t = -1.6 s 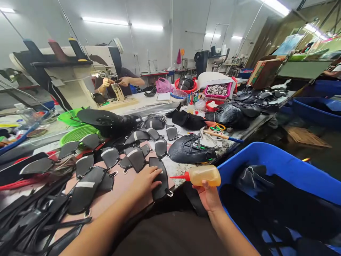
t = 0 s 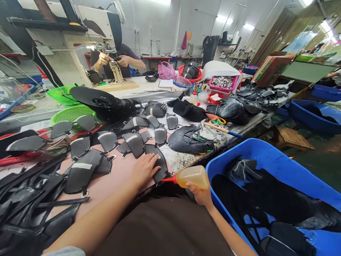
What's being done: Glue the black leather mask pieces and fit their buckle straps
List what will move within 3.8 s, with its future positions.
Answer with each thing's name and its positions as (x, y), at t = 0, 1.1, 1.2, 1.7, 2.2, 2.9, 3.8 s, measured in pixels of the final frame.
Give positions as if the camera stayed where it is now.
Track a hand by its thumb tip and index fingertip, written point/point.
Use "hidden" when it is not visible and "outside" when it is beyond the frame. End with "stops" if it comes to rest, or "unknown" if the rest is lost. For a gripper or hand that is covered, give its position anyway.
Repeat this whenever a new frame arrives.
glue squeeze bottle with red nozzle: (192, 178) (199, 173) (199, 173) (191, 161) (189, 163) (187, 171) (188, 170)
black leather mask piece with buckles: (158, 163) (157, 164) (157, 168) (151, 172) stops
left hand: (158, 166)/(158, 157) (156, 165)/(159, 157) (153, 164)/(158, 156) (137, 174)/(148, 176) (140, 179)/(149, 176) stops

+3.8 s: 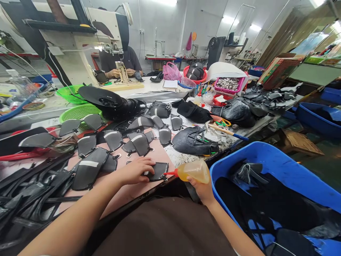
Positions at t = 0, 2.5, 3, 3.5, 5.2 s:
glue squeeze bottle with red nozzle: (192, 171) (198, 155) (198, 156) (199, 156) hidden
black leather mask piece with buckles: (156, 171) outside stops
black leather mask piece with buckles: (158, 122) (158, 122) (155, 122) (143, 104) (165, 132)
left hand: (145, 179)/(153, 177) (121, 113)/(122, 112) (154, 117)/(151, 115) (139, 100)/(136, 96) (154, 110)/(150, 109)
right hand: (186, 177)/(195, 165) (199, 154)/(197, 151) unknown

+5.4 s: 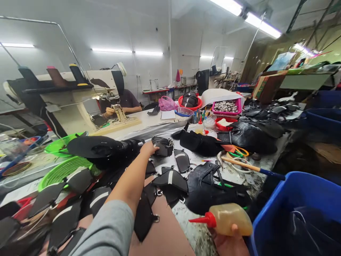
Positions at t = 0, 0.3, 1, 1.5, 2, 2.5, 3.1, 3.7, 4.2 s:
glue squeeze bottle with red nozzle: (229, 220) (230, 222) (235, 219) outside outside outside (219, 248) (224, 249) outside
black leather mask piece with buckles: (161, 146) (160, 148) (162, 178) outside outside outside outside outside outside
left hand: (156, 147)/(153, 146) (156, 143)/(152, 143) (158, 168)/(157, 164) outside outside outside outside outside outside
right hand: (232, 225)/(220, 210) (234, 224)/(221, 211) (245, 227)/(231, 214) outside/(257, 251) outside/(246, 251) outside/(223, 244) outside/(216, 234) outside/(219, 235) outside/(224, 241)

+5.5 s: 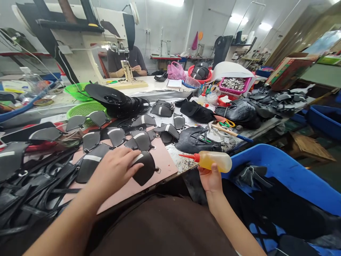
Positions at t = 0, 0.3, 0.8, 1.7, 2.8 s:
glue squeeze bottle with red nozzle: (214, 161) (207, 160) (201, 160) (195, 155) (198, 165)
black leather mask piece with buckles: (142, 166) (149, 173) (153, 177) stops
left hand: (142, 162)/(141, 153) (147, 165)/(155, 171) (153, 179)/(158, 168) (155, 184)/(162, 174) (155, 179)/(159, 169)
right hand: (212, 162)/(210, 155) (205, 161)/(203, 154) (198, 161)/(198, 156) (190, 158)/(195, 152) (193, 168)/(199, 160)

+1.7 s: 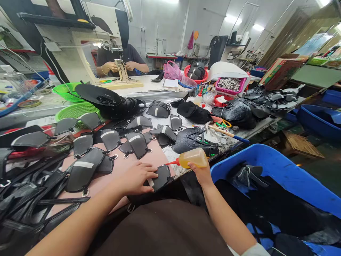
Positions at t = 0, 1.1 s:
glue squeeze bottle with red nozzle: (192, 159) (195, 169)
right hand: (187, 162)/(192, 155) (190, 172)/(196, 163)

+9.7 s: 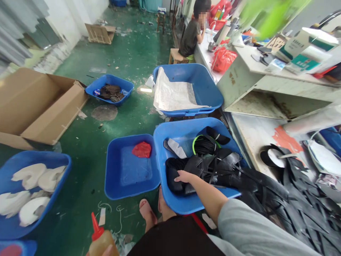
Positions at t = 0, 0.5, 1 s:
plain black oval piece: (175, 174) (171, 177) (139, 191)
right hand: (173, 178)/(173, 177) (166, 171)/(165, 172) (140, 189)/(143, 177)

